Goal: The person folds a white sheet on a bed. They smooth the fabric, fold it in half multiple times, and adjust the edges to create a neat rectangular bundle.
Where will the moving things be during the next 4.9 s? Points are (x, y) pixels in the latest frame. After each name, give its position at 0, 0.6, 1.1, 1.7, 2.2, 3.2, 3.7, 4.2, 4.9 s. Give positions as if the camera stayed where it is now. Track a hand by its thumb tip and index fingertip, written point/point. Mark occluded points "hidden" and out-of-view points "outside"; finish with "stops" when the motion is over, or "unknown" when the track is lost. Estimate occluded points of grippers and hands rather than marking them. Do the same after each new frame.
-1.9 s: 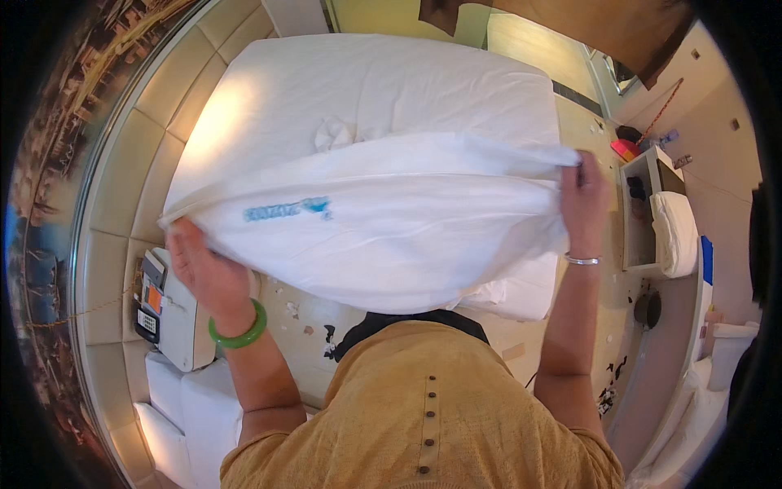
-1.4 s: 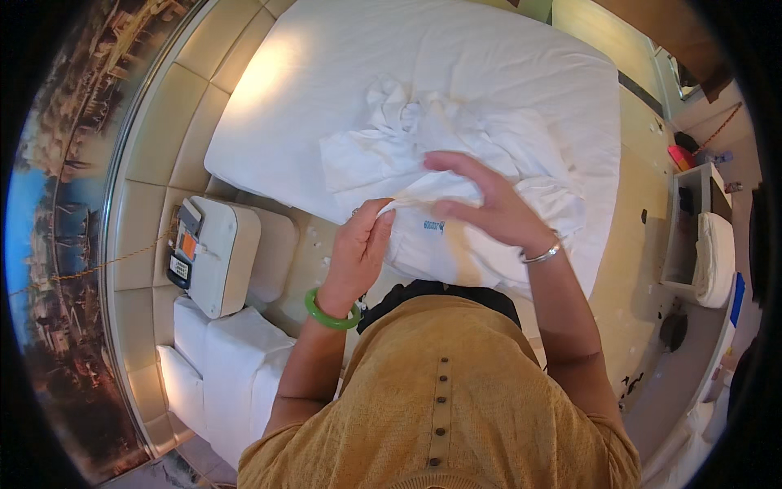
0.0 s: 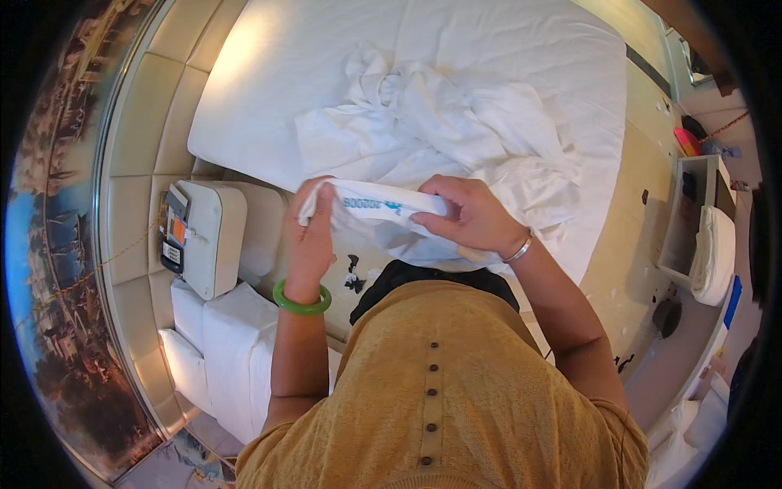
white sheet with blue logo: (440, 159) (433, 175) (432, 173) (412, 170) (443, 151) (467, 129) (419, 164) (432, 171) (419, 164)
left hand: (325, 188)/(333, 182) (256, 196)/(275, 194) (239, 206)/(259, 200) (240, 230)/(256, 223) (258, 152)/(275, 142) (427, 181)/(420, 175) (210, 225)/(227, 214) (251, 347)/(252, 303) (312, 221)/(301, 211)
right hand: (423, 221)/(426, 202) (443, 221)/(446, 199) (463, 216)/(455, 208) (438, 155)/(459, 154) (533, 110)/(541, 121) (478, 169)/(467, 156) (497, 155)/(485, 140) (505, 149)/(493, 140) (497, 138)/(496, 134)

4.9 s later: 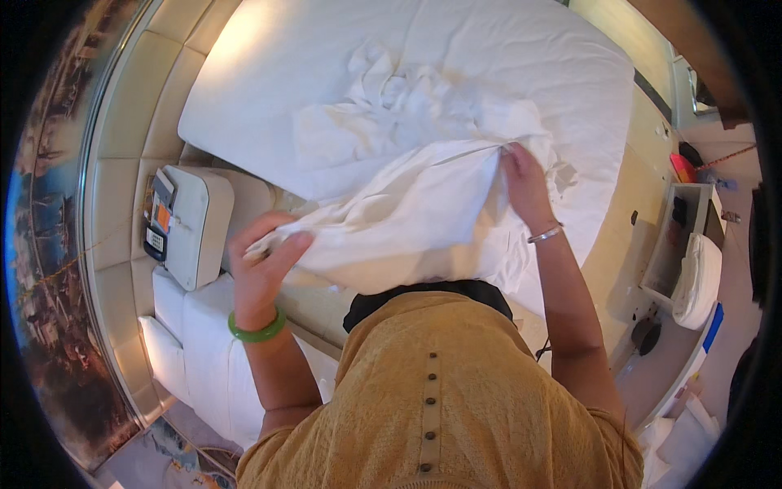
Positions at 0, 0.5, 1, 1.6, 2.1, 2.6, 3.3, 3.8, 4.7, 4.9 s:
white sheet with blue logo: (422, 183) (467, 182) (362, 261) (365, 208) (515, 160) (521, 133) (482, 137) (480, 141) (489, 145) (472, 146)
left hand: (307, 241)/(296, 229) (441, 299)/(448, 274) (259, 358)/(241, 342) (230, 329)/(224, 326) (435, 332)/(418, 325) (415, 227)/(398, 215) (443, 238)/(440, 227) (429, 261)/(427, 244) (408, 257)/(401, 245) (410, 258)/(403, 249)
right hand: (501, 159)/(499, 154) (459, 310)/(463, 293) (322, 393)/(305, 379) (392, 238)/(382, 207) (479, 245)/(471, 211) (484, 179)/(493, 157) (432, 251)/(434, 217) (456, 256)/(464, 242) (451, 253)/(460, 247) (455, 255)/(464, 248)

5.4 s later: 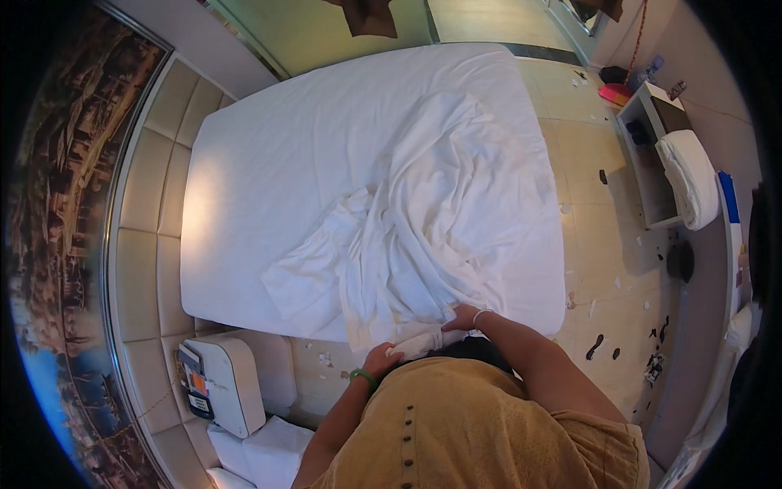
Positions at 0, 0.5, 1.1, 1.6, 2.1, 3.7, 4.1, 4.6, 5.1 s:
white sheet with blue logo: (409, 226) (410, 235) (412, 241) (399, 240) (396, 236) (386, 248) (395, 247) (365, 302) (386, 267)
left hand: (403, 354)/(396, 349) (399, 353)/(394, 349) (275, 293)/(290, 291) (362, 286)/(371, 287) (372, 300)/(374, 289) (269, 301)/(275, 290) (290, 300)/(293, 293) (145, 371)/(140, 363) (220, 309)/(225, 299)
right hand: (442, 331)/(452, 319) (441, 331)/(454, 318) (494, 198)/(494, 182) (389, 316)/(387, 299) (404, 299)/(405, 294) (414, 311)/(412, 301) (438, 263)/(444, 264) (392, 411)/(393, 403) (474, 241)/(477, 257)

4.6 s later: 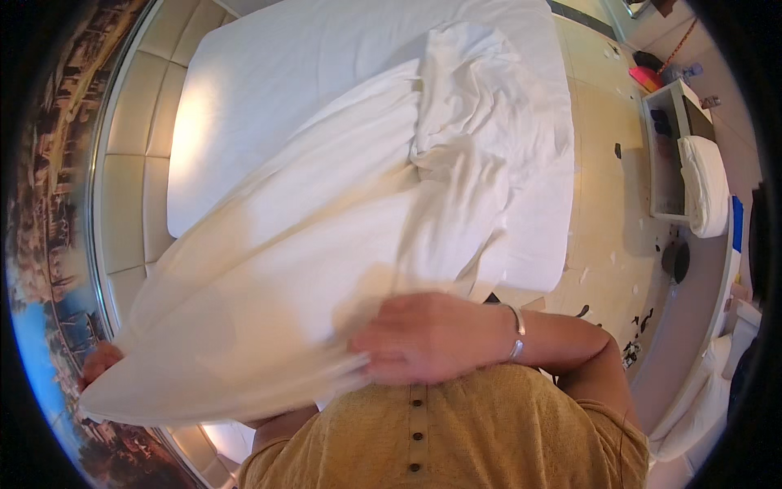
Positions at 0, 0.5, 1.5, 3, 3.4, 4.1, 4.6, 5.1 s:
white sheet with blue logo: (367, 220) (396, 182) (410, 164) (402, 159) (399, 158) (403, 156) stops
left hand: (116, 301)/(112, 291) (198, 222)/(205, 211) (310, 211)/(313, 203) (360, 234)/(354, 229) (366, 241)/(362, 233) (371, 241)/(365, 234) (371, 242)/(365, 233) (374, 246)/(368, 237)
right hand: (384, 356)/(386, 345) (498, 173)/(499, 191) (482, 199)/(478, 186) (408, 230)/(404, 223) (405, 240)/(390, 227) stops

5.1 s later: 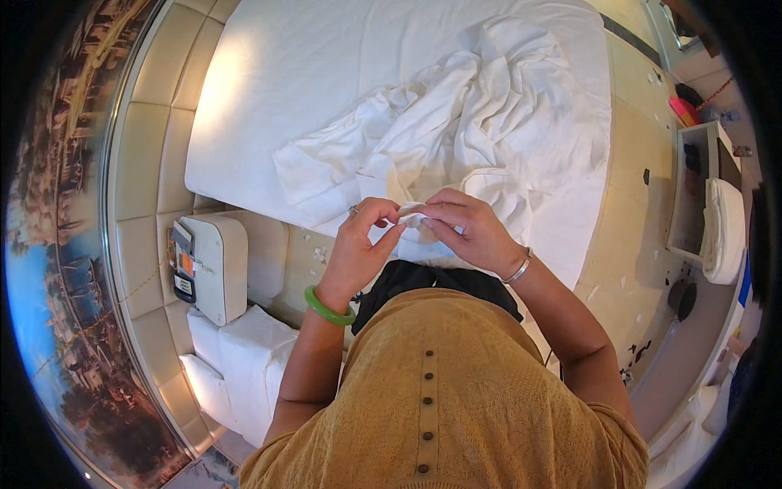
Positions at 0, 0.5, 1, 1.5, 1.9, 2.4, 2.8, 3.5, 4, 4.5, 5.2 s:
white sheet with blue logo: (446, 137) (444, 139) (438, 144) (406, 191) (380, 246) (383, 255) (391, 244) stops
left hand: (400, 228)/(396, 217) (399, 230)/(397, 222) (397, 236)/(393, 229) (375, 273)/(372, 267) (348, 314)/(344, 310) (354, 317)/(349, 312) (360, 317)/(354, 312) (364, 318)/(360, 313) stops
right hand: (437, 227)/(422, 213) (436, 228)/(422, 214) (432, 234)/(418, 220) (405, 286)/(395, 275) (372, 323)/(360, 316) (378, 325)/(367, 316) stops

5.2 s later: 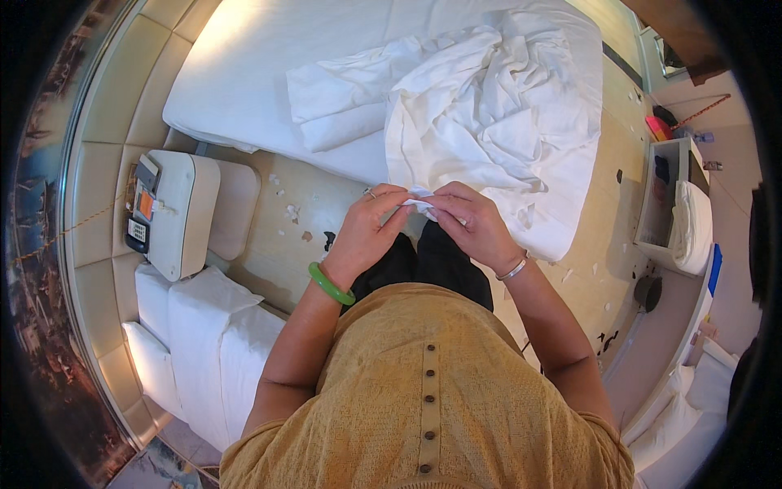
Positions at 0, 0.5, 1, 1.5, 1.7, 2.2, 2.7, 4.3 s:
white sheet with blue logo: (464, 116) (466, 116) (468, 114) (495, 98) (512, 89) (545, 84) (545, 82) (521, 84)
left hand: (407, 209)/(411, 197) (405, 210)/(409, 198) (405, 203)/(411, 190) (370, 143)/(370, 122) (425, 123)/(425, 105) (374, 23)/(371, 16) outside (203, 72)/(202, 66)
right hand: (437, 215)/(427, 202) (437, 214)/(424, 200) (437, 211)/(424, 194) (444, 200)/(445, 192) (490, 173)/(496, 175) (505, 188)/(507, 183) (579, 114)/(579, 113) (602, 120)/(605, 132)

